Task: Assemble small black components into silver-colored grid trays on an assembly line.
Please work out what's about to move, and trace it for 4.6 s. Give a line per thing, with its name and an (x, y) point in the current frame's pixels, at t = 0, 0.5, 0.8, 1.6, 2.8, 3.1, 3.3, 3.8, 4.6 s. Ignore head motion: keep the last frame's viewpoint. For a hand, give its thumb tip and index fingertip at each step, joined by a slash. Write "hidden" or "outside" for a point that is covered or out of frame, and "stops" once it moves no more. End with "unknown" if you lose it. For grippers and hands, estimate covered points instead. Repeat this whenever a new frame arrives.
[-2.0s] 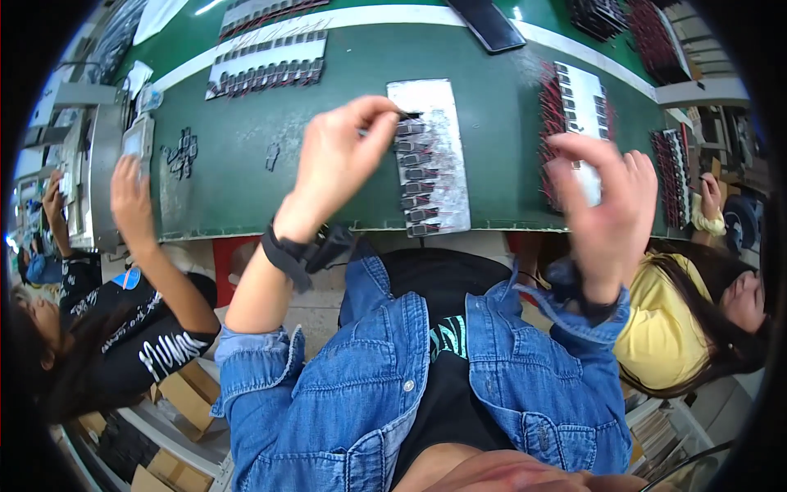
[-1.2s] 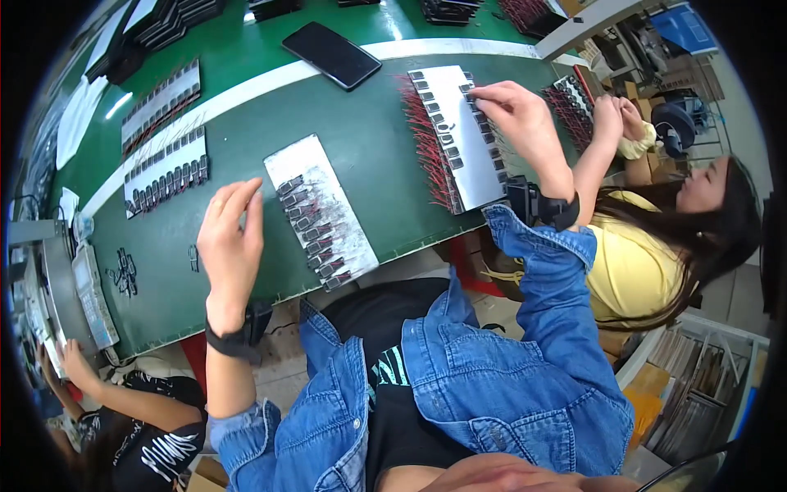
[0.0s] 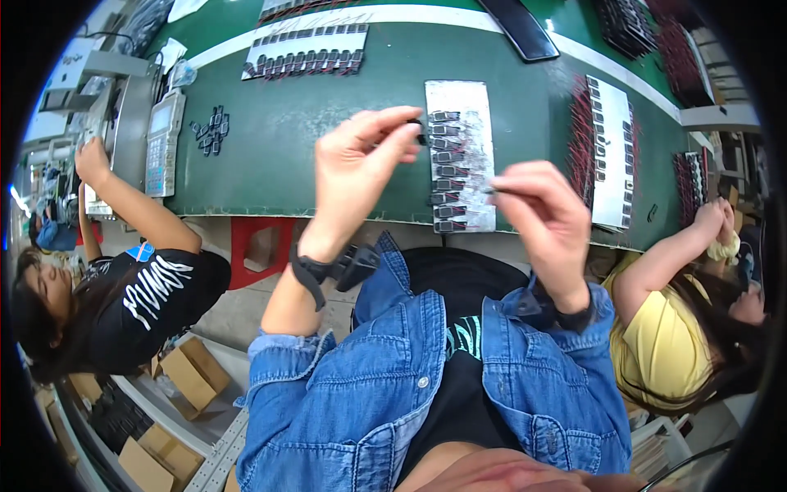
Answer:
black plastic housing: (418, 129) (462, 149) (465, 157) (445, 114) (441, 101) stops
pile of black plastic housings: (211, 130) (211, 130) (211, 130) (211, 130) (226, 120) (305, 120) (353, 131) (332, 139) (332, 139)
small red-wired speaker: (489, 191) (467, 148) (468, 157) hidden hidden hidden hidden hidden hidden
small red-wired speaker: hidden hidden hidden hidden hidden (630, 150) (616, 160) (563, 193) (456, 183)
left hand: (407, 134)/(412, 113) (453, 152)/(462, 137) (455, 159)/(463, 145) (435, 115)/(435, 119) (244, 122)/(222, 100) (325, 132)/(304, 92) (372, 151)/(360, 97) (358, 136)/(354, 126) (433, 192)/(444, 170)
right hand: (505, 198)/(500, 182) (482, 159)/(480, 150) (477, 162)/(476, 151) (523, 174)/(518, 145) (636, 152)/(636, 142) (642, 159)/(639, 143) (675, 172)/(663, 142) (577, 201)/(575, 181) (466, 184)/(457, 177)

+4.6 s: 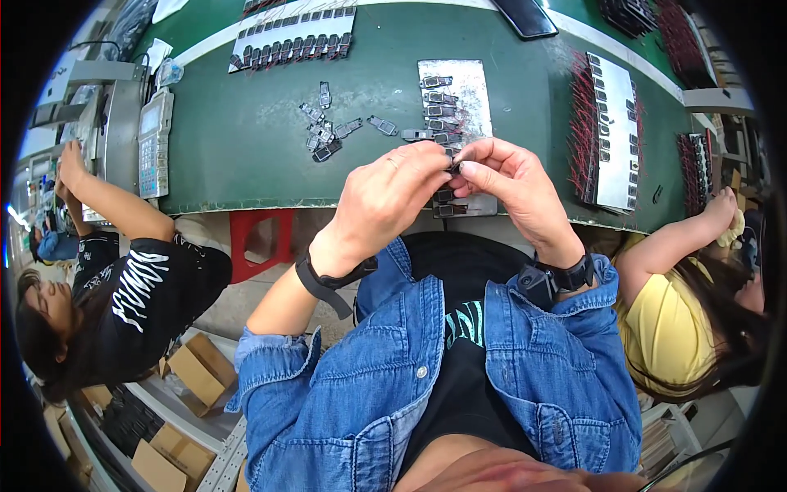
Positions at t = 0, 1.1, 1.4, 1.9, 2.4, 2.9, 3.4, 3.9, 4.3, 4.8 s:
black plastic housing: (450, 162) (458, 173) (458, 180) (460, 166) (456, 169) (449, 113) (442, 69) stops
black plastic housing: (416, 134) (416, 134) (416, 134) (416, 134) (416, 134) (416, 134) (416, 134) (416, 134) (413, 135) (462, 158)
small red-wired speaker: hidden hidden hidden hidden hidden hidden hidden (642, 141) (589, 146) (481, 165)
left hand: (431, 176)/(441, 153) (451, 185)/(457, 158) (455, 188)/(461, 165) (450, 171)/(458, 156) (442, 165)/(446, 161) (434, 115)/(432, 111) (430, 69)/(428, 64) (387, 84)/(388, 73) (399, 143)/(403, 131) (440, 157)/(446, 134)
right hand: (465, 167)/(456, 160) (468, 170)/(467, 160) (469, 176)/(467, 157) (471, 166)/(468, 145) (472, 166)/(460, 146) (509, 171)/(508, 125) (668, 192)/(680, 173) (646, 149)/(646, 138) (653, 148)/(654, 137) (496, 170)/(488, 152)

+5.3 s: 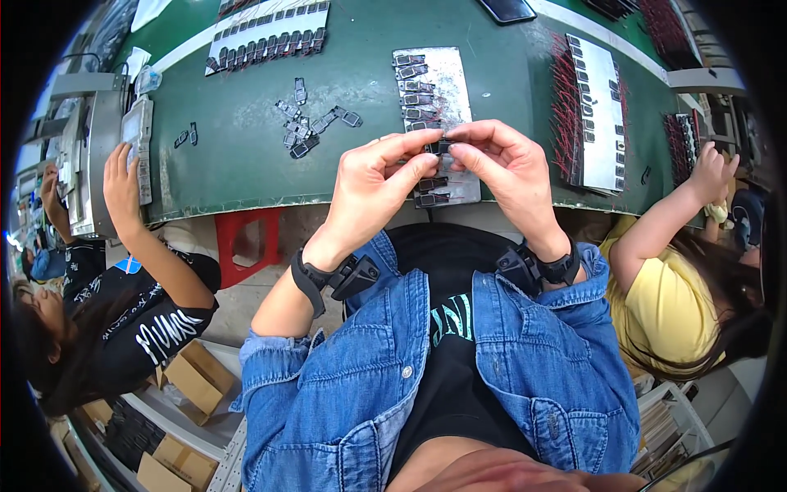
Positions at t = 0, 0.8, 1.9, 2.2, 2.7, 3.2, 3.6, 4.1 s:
black plastic housing: (439, 149) (444, 157) (470, 190) stops
black plastic housing: hidden hidden hidden hidden (343, 98) (338, 103) (411, 120) (434, 150)
small red-wired speaker: hidden hidden hidden hidden (615, 128) (615, 128) (642, 132) (439, 148)
left hand: (429, 160)/(435, 133) (432, 166)/(439, 146) (338, 130)/(345, 120) (338, 118)/(354, 102) (334, 96)/(345, 70) (329, 106)/(335, 88) (398, 127)/(403, 98) (430, 161)/(433, 136)
right hand: (458, 148)/(449, 130) (450, 157)/(449, 148) (495, 194)/(491, 182) (565, 189)/(567, 173) (621, 134)/(622, 125) (616, 138)/(621, 129) (633, 144)/(640, 131) (454, 149)/(447, 136)

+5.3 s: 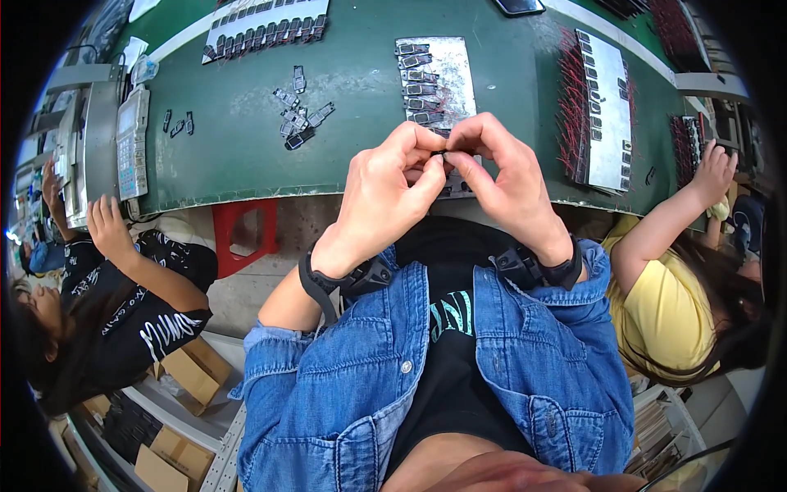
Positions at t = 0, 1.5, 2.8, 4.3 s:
black plastic housing: (441, 154) (471, 170) stops
black plastic housing: hidden (355, 64) (443, 155) (455, 157)
small red-wired speaker: hidden (623, 140) (447, 152) (454, 157)
left hand: (440, 162)/(439, 150) (339, 79)/(345, 57) (436, 164)/(447, 120) (439, 151)/(447, 145)
right hand: (455, 160)/(453, 136) (628, 154)/(630, 141) (458, 153)/(449, 144) (464, 154)/(460, 147)

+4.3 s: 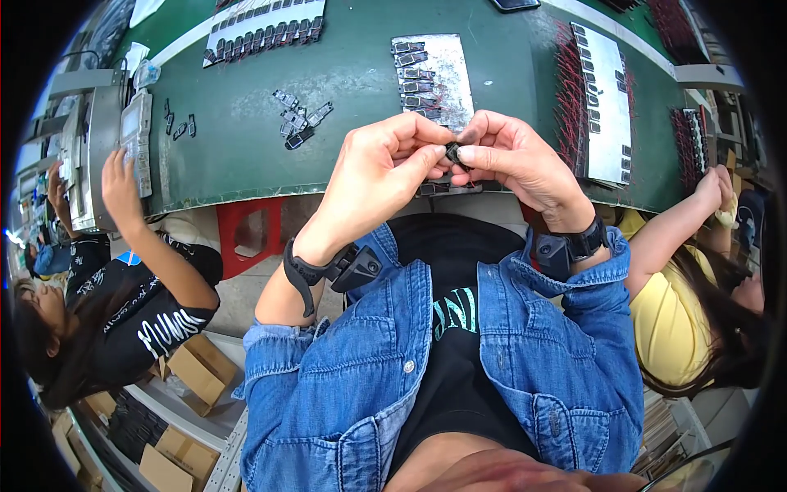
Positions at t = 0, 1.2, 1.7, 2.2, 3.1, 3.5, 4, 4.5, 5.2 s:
black plastic housing: (454, 153) (473, 124) (468, 151) stops
black plastic housing: hidden hidden hidden (319, 104) (421, 107) (454, 133) (449, 145) (453, 156) (477, 142)
small red-wired speaker: hidden hidden hidden hidden (623, 153) (484, 137) (452, 145) (454, 156) hidden
left hand: (439, 147)/(446, 141) (439, 131)/(442, 109) (291, 97)/(289, 87) (317, 107)/(315, 100) (408, 114)/(416, 83) (444, 145)/(456, 115) (440, 152)/(445, 139) (447, 166)/(445, 152) (237, 131)/(235, 118)
right hand: (463, 149)/(459, 143) (485, 134)/(486, 120) (486, 155)/(480, 142) (622, 138)/(622, 119) (631, 158)/(634, 147) (503, 144)/(496, 133) (466, 146)/(460, 137) (460, 162)/(456, 139) (495, 140)/(488, 128)

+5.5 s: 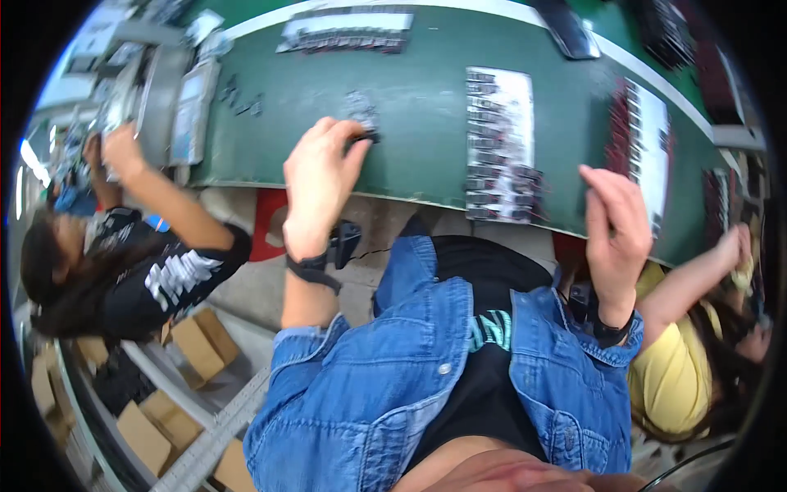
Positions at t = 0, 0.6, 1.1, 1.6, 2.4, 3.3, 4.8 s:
black plastic housing: (365, 137) (463, 119) (501, 154) (489, 166) stops
small red-wired speaker: hidden (648, 209) (530, 172) (488, 169) stops
left hand: (353, 144)/(349, 135) (433, 129)/(439, 107) (476, 168)/(494, 140) (478, 179)/(497, 153) (484, 170)/(502, 152) (484, 166)/(503, 154) (480, 170)/(490, 155)
right hand: (595, 187)/(589, 166) (650, 221)/(655, 205) (546, 183)/(544, 167) (501, 172)/(498, 161) (509, 172)/(504, 160) (511, 173)/(506, 158) (503, 174)/(503, 163)

